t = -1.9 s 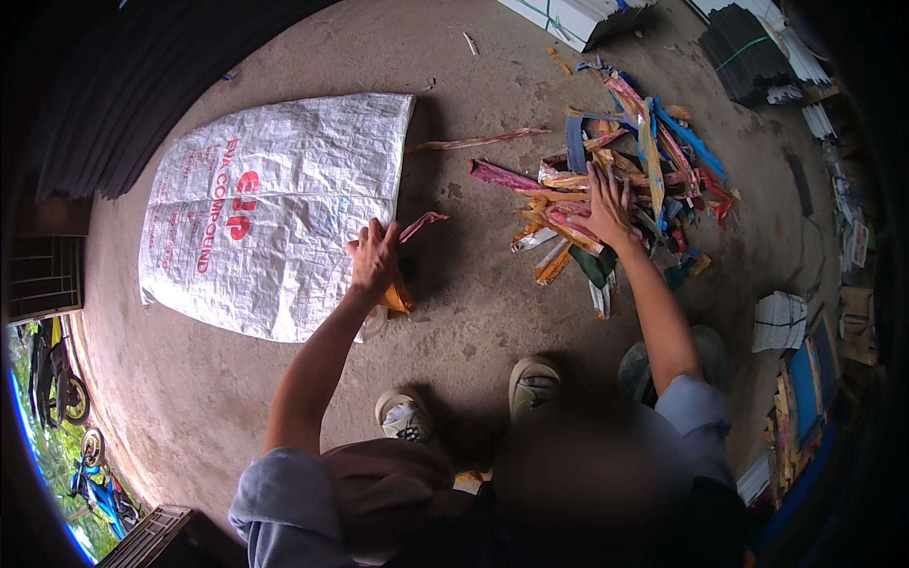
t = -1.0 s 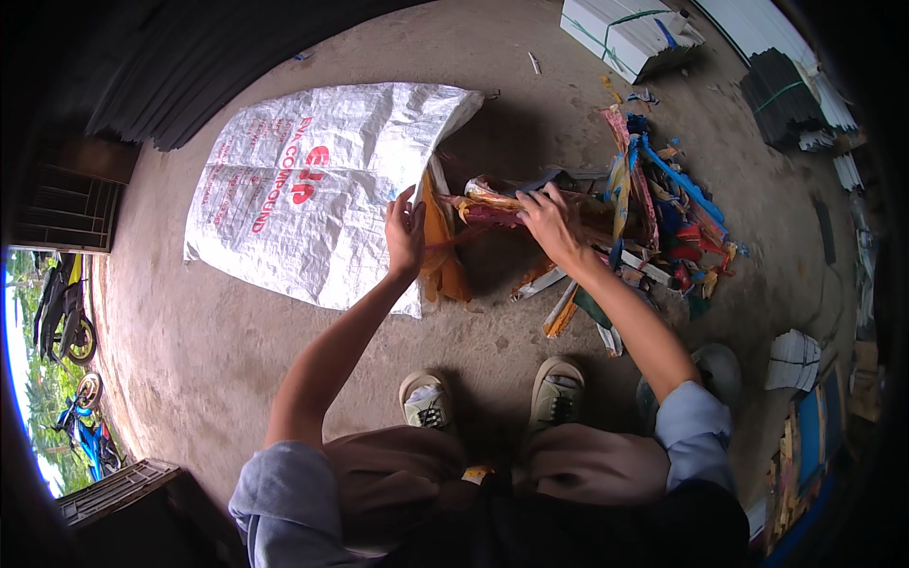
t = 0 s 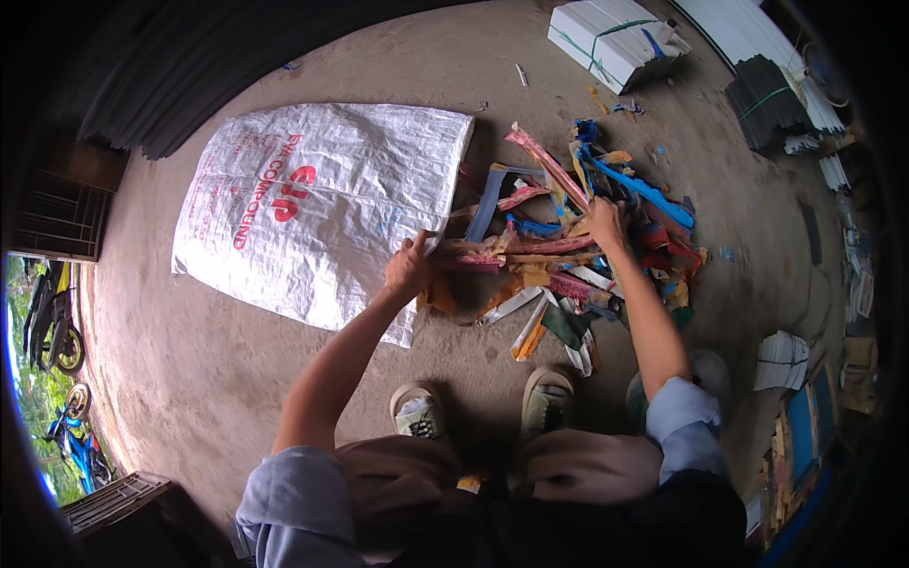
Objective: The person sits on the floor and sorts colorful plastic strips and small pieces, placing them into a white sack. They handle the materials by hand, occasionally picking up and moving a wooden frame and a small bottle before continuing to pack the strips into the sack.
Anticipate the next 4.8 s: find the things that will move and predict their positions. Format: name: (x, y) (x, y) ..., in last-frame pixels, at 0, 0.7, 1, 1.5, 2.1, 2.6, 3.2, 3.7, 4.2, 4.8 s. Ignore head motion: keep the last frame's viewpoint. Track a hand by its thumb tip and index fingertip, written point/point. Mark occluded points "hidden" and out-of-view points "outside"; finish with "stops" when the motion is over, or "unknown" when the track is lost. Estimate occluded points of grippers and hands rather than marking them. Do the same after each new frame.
bunch of colorful plastic strips: (579, 239) (568, 245) (567, 238) (560, 240) (554, 245) (553, 243) (560, 242) (523, 253) (536, 257) (504, 251)
left hand: (421, 258)/(426, 233) (426, 254)/(422, 235) (423, 250)/(417, 229) (412, 232)/(404, 212) (413, 250)/(419, 226) (421, 264)/(426, 232) (419, 258)/(425, 232) (422, 258)/(427, 219) (442, 260)/(434, 230) (421, 252)/(417, 226)
right hand: (585, 215)/(592, 209) (554, 296)/(560, 270) (553, 273)/(551, 234) (552, 262)/(544, 226) (450, 264)/(447, 219) (522, 225)/(544, 194) (542, 272)/(542, 245) (465, 239)/(458, 218) (576, 198)/(600, 184) (522, 227)/(540, 196)

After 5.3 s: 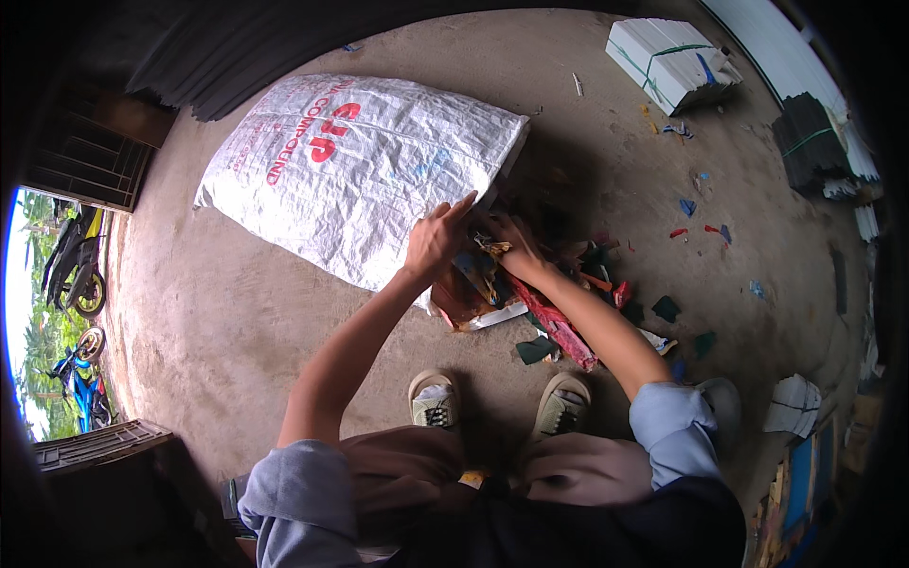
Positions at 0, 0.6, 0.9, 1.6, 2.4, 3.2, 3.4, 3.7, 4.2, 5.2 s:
white woven sack with red print: (364, 175) (363, 173) (364, 173) (362, 177) (358, 176) (355, 184) (350, 185) (347, 196) (330, 217) (322, 211)
bunch of colorful plastic strips: (528, 277) (541, 283) (530, 275) (504, 245) (513, 240) (497, 251) (494, 249) (480, 222) (486, 239) (507, 241)
long pink plastic strip: (557, 327) (562, 328) hidden hidden (525, 319) (525, 319) (540, 302) (491, 275) (491, 285) (492, 313)
left hand: (466, 221)/(472, 197) (474, 238)/(477, 204) (472, 228)/(472, 203) (463, 220)/(462, 190) (435, 271)/(414, 227) (409, 300)/(370, 292) (404, 310)/(378, 299) (428, 310)/(397, 286) (427, 319)/(362, 306) (435, 239)/(436, 210)
right hand: (484, 244)/(479, 212) (590, 332)/(624, 274) (575, 323)/(577, 278) (536, 266)/(526, 239) (519, 271)/(550, 222) (515, 293)/(530, 261) (533, 271)/(530, 266) (485, 230)/(489, 226) (474, 273)/(468, 251) (537, 185)/(537, 169)

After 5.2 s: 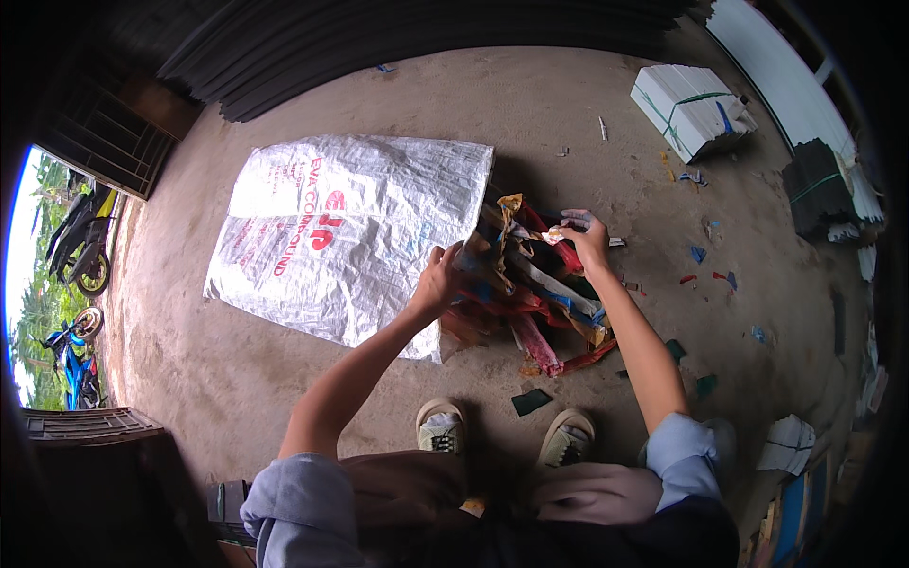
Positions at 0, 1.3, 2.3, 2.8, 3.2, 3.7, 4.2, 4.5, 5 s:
white woven sack with red print: (352, 234) (387, 207) (395, 217) (392, 212) (389, 198) (387, 203) (404, 195) (376, 154) hidden
bunch of colorful plastic strips: (528, 281) (513, 317) (524, 332) (516, 323) (502, 294) (516, 310) (520, 305) (504, 307) hidden
long pink plastic strip: (534, 344) (534, 344) (534, 344) (534, 344) (496, 361) (516, 346) stops
left hand: (461, 274)/(464, 246) (500, 244)/(501, 224) (489, 282)/(503, 250) (487, 274)/(493, 245) (511, 236)/(516, 205) (480, 265)/(492, 243) (480, 268)/(495, 248) (481, 225)/(487, 198) unknown
right hand: (561, 230)/(563, 214) (508, 268)/(506, 235) (564, 300)/(581, 279) (516, 335)/(528, 317) (484, 242)/(489, 223) (510, 273)/(504, 282) (532, 230)/(554, 230) (508, 227)/(523, 223) (780, 39)/(766, 18)

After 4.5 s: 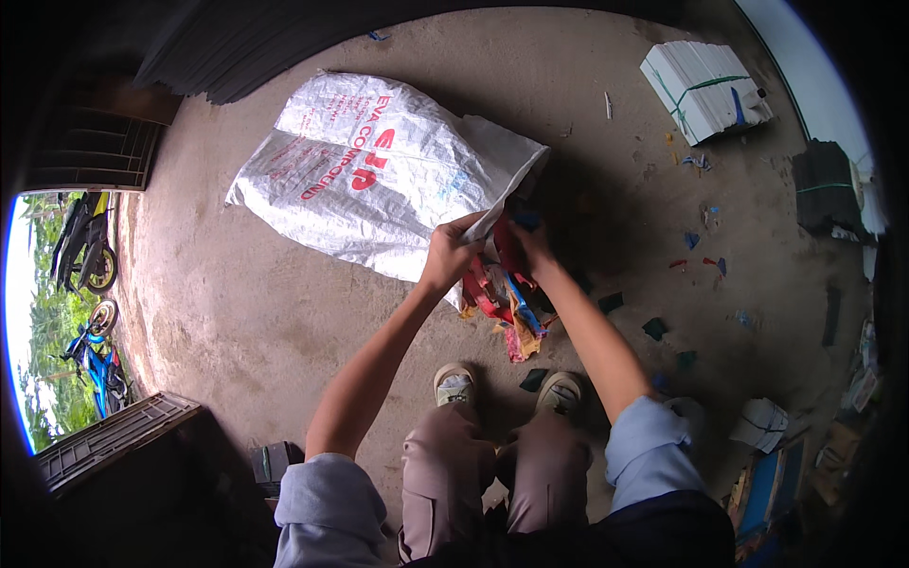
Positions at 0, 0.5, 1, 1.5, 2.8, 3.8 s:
white woven sack with red print: (384, 177) (442, 131) (391, 147) (408, 137) (397, 170) (397, 170)
right hand: (508, 221)/(523, 212) (806, 188)/(808, 139) (763, 126)/(722, 160) unknown

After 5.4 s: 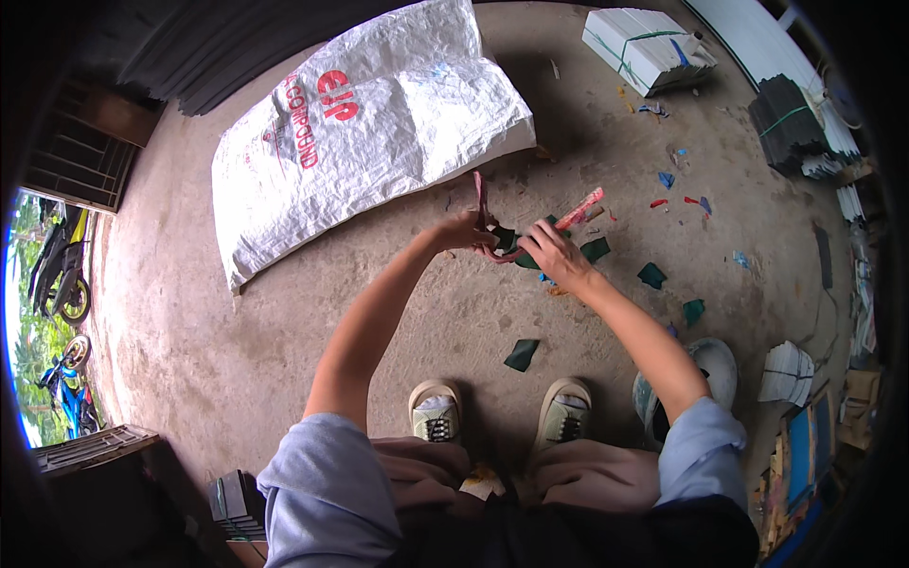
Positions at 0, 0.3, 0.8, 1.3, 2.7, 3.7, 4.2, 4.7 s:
long pink plastic strip: (547, 231) (530, 247) (573, 238) (633, 229) (561, 258) (599, 265) (603, 302) (590, 295)
bunch of dark green scraps: (517, 247) (526, 263) (537, 247) (536, 237) (538, 230) (588, 274) (580, 267) (570, 254)
dark green scrap: (521, 355) (521, 355) (521, 355) (521, 355) (521, 355) (550, 323) (578, 289) (577, 287)
left hand: (492, 238)/(495, 229) (511, 275)/(518, 259) (537, 251)/(529, 205) (510, 251)/(507, 221) (534, 238)/(532, 229) (539, 327)/(544, 317) (572, 291)/(561, 275) (571, 279)/(550, 256)
right hand: (536, 255)/(519, 240) (540, 254)/(510, 232) (552, 253)/(539, 233) (628, 226)/(644, 220) (544, 244)/(562, 221) (603, 280)/(612, 255) (587, 275)/(601, 261) (568, 268)/(579, 257)

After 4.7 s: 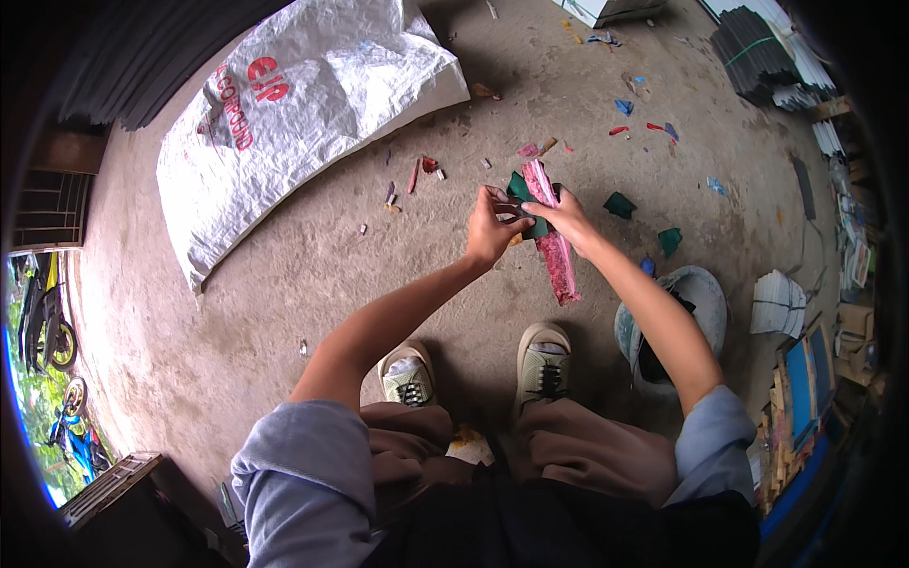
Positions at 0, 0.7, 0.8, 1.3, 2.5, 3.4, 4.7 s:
white woven sack with red print: (298, 119) (298, 119) (298, 119) (298, 119) (298, 119) (301, 155) (310, 151)
long pink plastic strip: (551, 233) (596, 260) (592, 267) (588, 255) (553, 181) (508, 159) hidden
bunch of dark green scraps: (523, 192) (568, 224) (566, 231) (559, 219) (556, 134) (524, 107) hidden
dark green scrap: (533, 224) (583, 262) (581, 270) (575, 259) (545, 159) (509, 124) hidden
small blue scrap: (502, 225) (503, 230) (503, 231) (518, 249) hidden hidden hidden
left hand: (529, 219)/(503, 198) (490, 235)/(499, 219) (495, 236)/(501, 222) (512, 242)/(519, 231) (490, 129)/(490, 104) (374, 222)/(351, 202) (391, 242)/(390, 203)
right hand: (523, 208)/(535, 196) (572, 239)/(587, 223) (575, 248)/(592, 231) (564, 238)/(584, 216) (552, 145)/(559, 149) (521, 113)/(520, 118) (526, 132)/(520, 129)

